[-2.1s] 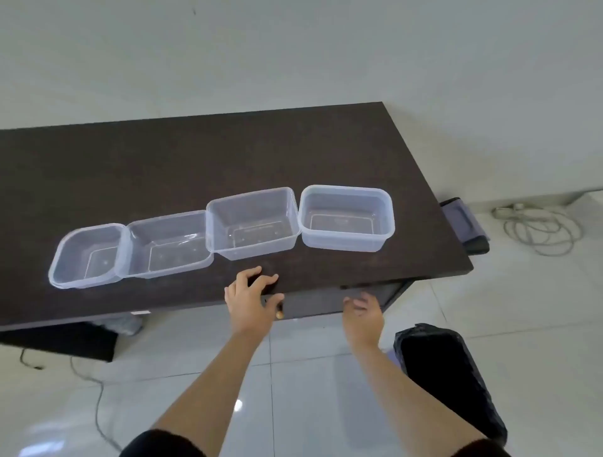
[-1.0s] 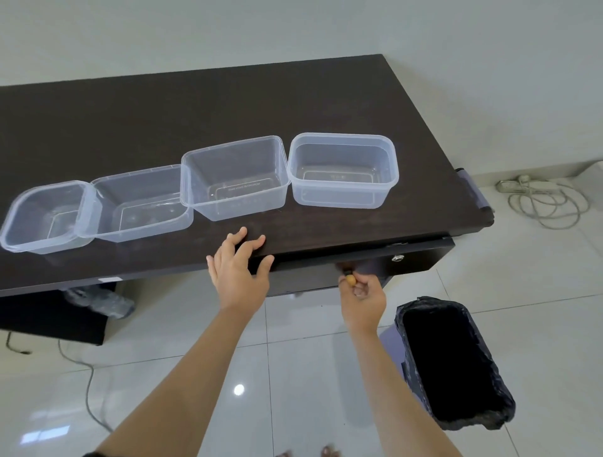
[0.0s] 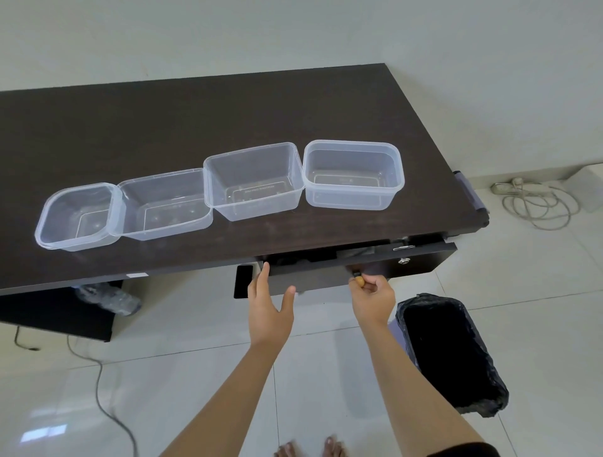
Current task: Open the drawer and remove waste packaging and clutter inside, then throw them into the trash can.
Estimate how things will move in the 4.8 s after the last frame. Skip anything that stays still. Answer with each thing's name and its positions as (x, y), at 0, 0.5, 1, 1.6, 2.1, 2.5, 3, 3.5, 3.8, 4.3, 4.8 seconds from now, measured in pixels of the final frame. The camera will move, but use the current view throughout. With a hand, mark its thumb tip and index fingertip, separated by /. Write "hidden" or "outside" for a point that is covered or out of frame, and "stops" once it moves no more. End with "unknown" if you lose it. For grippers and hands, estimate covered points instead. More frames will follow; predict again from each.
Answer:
dark desk drawer: (356, 265) (367, 294) (373, 317) stops
bunch of clear plastic wrappers: hidden (346, 295) (346, 295) (346, 295) (340, 278) (343, 288) (348, 286) (364, 281) (390, 291) (501, 315) outside
left hand: (291, 286)/(265, 261) (291, 353)/(283, 337) (297, 404)/(289, 389) (291, 400)/(269, 371) (345, 319)/(313, 269) (342, 324)/(325, 266) (333, 301)/(332, 292) (327, 291)/(327, 287) (348, 290)/(343, 290) (456, 298)/(458, 302) (565, 350)/(583, 354)
right hand: (354, 280)/(360, 277) (374, 347)/(379, 344) (385, 394)/(390, 394) (414, 392)/(425, 388) (341, 300)/(363, 255) (352, 321)/(345, 275) (356, 292)/(362, 290) (384, 283)/(391, 281) (408, 285)/(430, 280) (509, 296)/(517, 281) outside/(601, 328)

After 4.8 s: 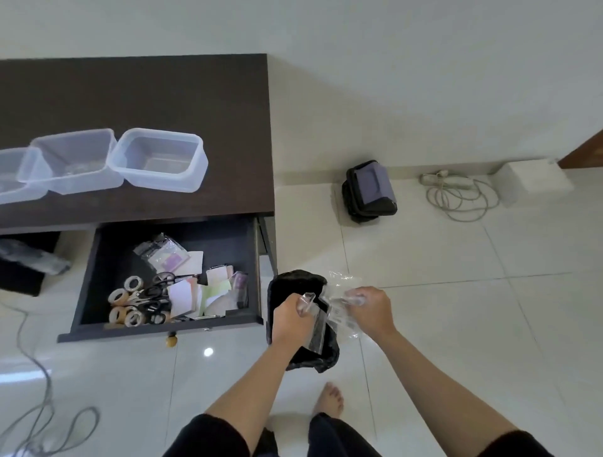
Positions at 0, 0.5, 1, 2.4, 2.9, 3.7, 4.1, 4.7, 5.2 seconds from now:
bunch of clear plastic wrappers: (330, 309) (315, 343) (302, 321) hidden hidden hidden hidden (301, 326) (301, 326)
plastic packet with white paper: (168, 255) (168, 255) (168, 255) (178, 260) (191, 268) (196, 267) (187, 251) (300, 295) (306, 339)
small purple wrapper: (239, 283) (239, 283) (239, 283) hidden hidden (246, 282) (253, 277) (328, 293) (328, 335)
left hand: (304, 313)/(301, 315) (294, 337)/(292, 327) (300, 329)/(280, 310) (164, 266)/(157, 253) (176, 265)/(166, 249) (166, 262)/(167, 259) (164, 248)/(156, 249) (296, 293)/(288, 291) (302, 344)/(299, 329)
right hand: (346, 307)/(346, 299) (322, 330)/(326, 320) (306, 331)/(315, 307) (210, 289)/(227, 268) (200, 289)/(226, 269) (226, 287)/(222, 272) (249, 276)/(234, 260) (334, 298)/(331, 280) (332, 339)/(327, 320)

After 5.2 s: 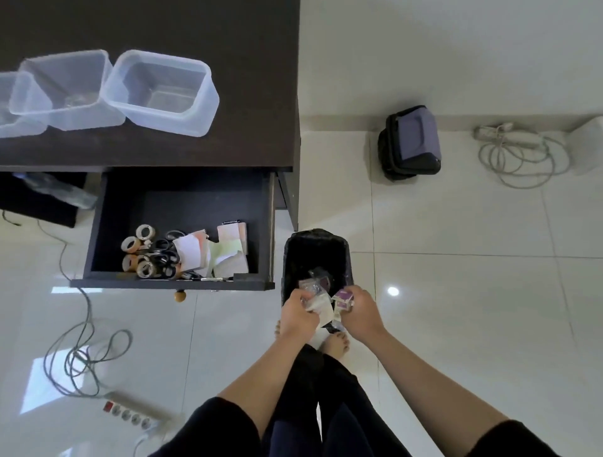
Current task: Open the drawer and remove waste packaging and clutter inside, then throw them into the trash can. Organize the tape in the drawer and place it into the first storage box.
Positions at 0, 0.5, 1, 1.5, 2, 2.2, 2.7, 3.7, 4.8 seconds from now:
plastic packet with white paper: (318, 303) (310, 283) hidden hidden hidden hidden hidden hidden hidden
small purple wrapper: (342, 302) (330, 288) (342, 300) (345, 298) (345, 298) (345, 298) hidden hidden hidden
black-handled scissors: (164, 250) (164, 250) (164, 250) (164, 250) (164, 250) (164, 250) (164, 250) (168, 223) (168, 215)
left hand: (312, 312)/(311, 296) (313, 295)/(303, 283) (314, 302)/(295, 287) (303, 321)/(291, 304) (198, 275)/(194, 265) (156, 255)/(154, 246) (123, 246)/(131, 238) (142, 255)/(148, 242) (123, 267)/(134, 255)
right hand: (345, 312)/(343, 291) (331, 295)/(330, 276) (344, 314)/(346, 301) (328, 328)/(331, 312) (258, 275)/(259, 269) (220, 258)/(222, 252) (148, 262)/(149, 251) (152, 266)/(151, 259) (159, 267)/(156, 260)

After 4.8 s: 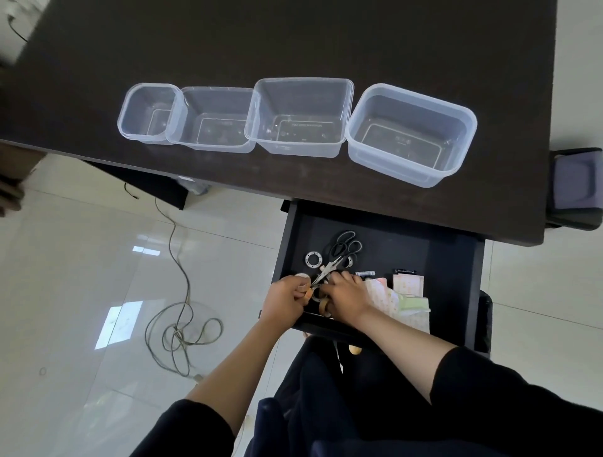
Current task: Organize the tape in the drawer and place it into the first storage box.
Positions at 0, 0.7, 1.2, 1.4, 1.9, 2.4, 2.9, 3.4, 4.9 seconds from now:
pair of tape rolls: (304, 286) (309, 259) (181, 194) (135, 157) (146, 109) (150, 117) stops
pair of tape rolls: (323, 301) (331, 266) (209, 199) (168, 157) (167, 111) (169, 123) stops
left hand: (299, 302)/(309, 290) (300, 272)/(310, 253) (166, 208)/(167, 192) (116, 166)/(117, 152) (123, 111)/(130, 99) (124, 117)/(135, 100) (152, 210)/(163, 201) (272, 270)/(281, 258) (325, 301)/(318, 268)
right hand: (326, 305)/(319, 294) (337, 274)/(325, 267) (190, 206)/(187, 201) (148, 167)/(142, 158) (143, 105)/(145, 103) (155, 113)/(148, 93) (179, 205)/(173, 192) (317, 293)/(314, 282) (350, 315)/(347, 267)

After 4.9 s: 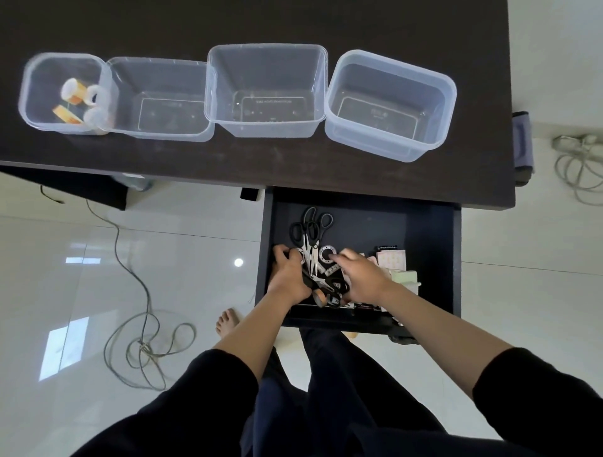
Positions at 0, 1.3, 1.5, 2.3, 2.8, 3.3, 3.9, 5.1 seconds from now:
pair of tape rolls: hidden (297, 268) (296, 272) (252, 254) (106, 185) (71, 94) (60, 99) (56, 104)
pair of tape rolls: (329, 255) (334, 263) (342, 263) (294, 239) (145, 170) (88, 83) (81, 97) (80, 97)
left hand: (313, 290)/(301, 258) (296, 277)/(292, 276) (295, 284)/(295, 286) (236, 263)/(236, 251) (62, 202)/(74, 194) (23, 95)/(41, 85) (25, 111)/(27, 85) (323, 289)/(326, 272)
right hand: (341, 301)/(331, 253) (347, 286)/(338, 267) (350, 283)/(343, 268) (287, 255)/(287, 248) (119, 182)/(119, 177) (62, 77)/(58, 74) (62, 89)/(49, 79) (365, 288)/(362, 272)

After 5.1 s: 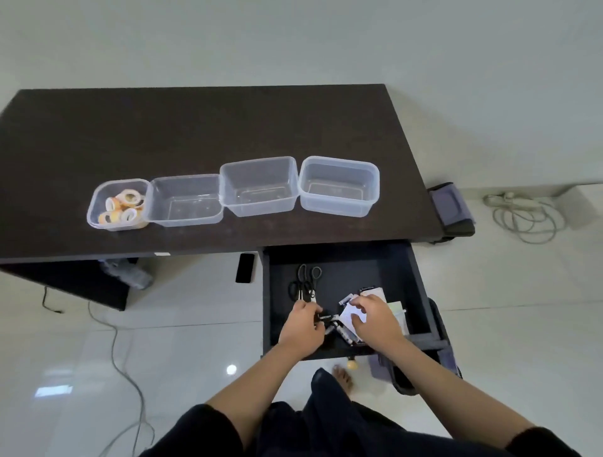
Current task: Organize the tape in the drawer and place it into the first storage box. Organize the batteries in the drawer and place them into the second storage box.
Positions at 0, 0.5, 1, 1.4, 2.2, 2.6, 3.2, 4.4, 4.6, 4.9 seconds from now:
bunch of paper notes: (372, 313) (371, 312) (369, 309) (355, 282) (347, 282) (348, 282) (349, 282) (330, 278) stops
bunch of batteries: (341, 330) (341, 330) (341, 330) (341, 330) (341, 330) (341, 330) (341, 330) (341, 330) (358, 335) (355, 331)
left hand: (320, 320)/(320, 309) (362, 322)/(355, 294) (367, 324)/(354, 302) (344, 296)/(330, 280) (316, 293)/(289, 287) (350, 294)/(343, 270) (349, 288)/(349, 260) (344, 311)/(340, 298) (343, 322)/(337, 301) (348, 338)/(346, 313)
right hand: (354, 315)/(349, 304) (380, 329)/(380, 299) (376, 329)/(375, 299) (361, 288)/(365, 266) (374, 300)/(384, 274) (370, 311)/(382, 298) (369, 311)/(379, 291) (382, 315)/(385, 310) (379, 327)/(381, 316) (368, 335)/(365, 320)

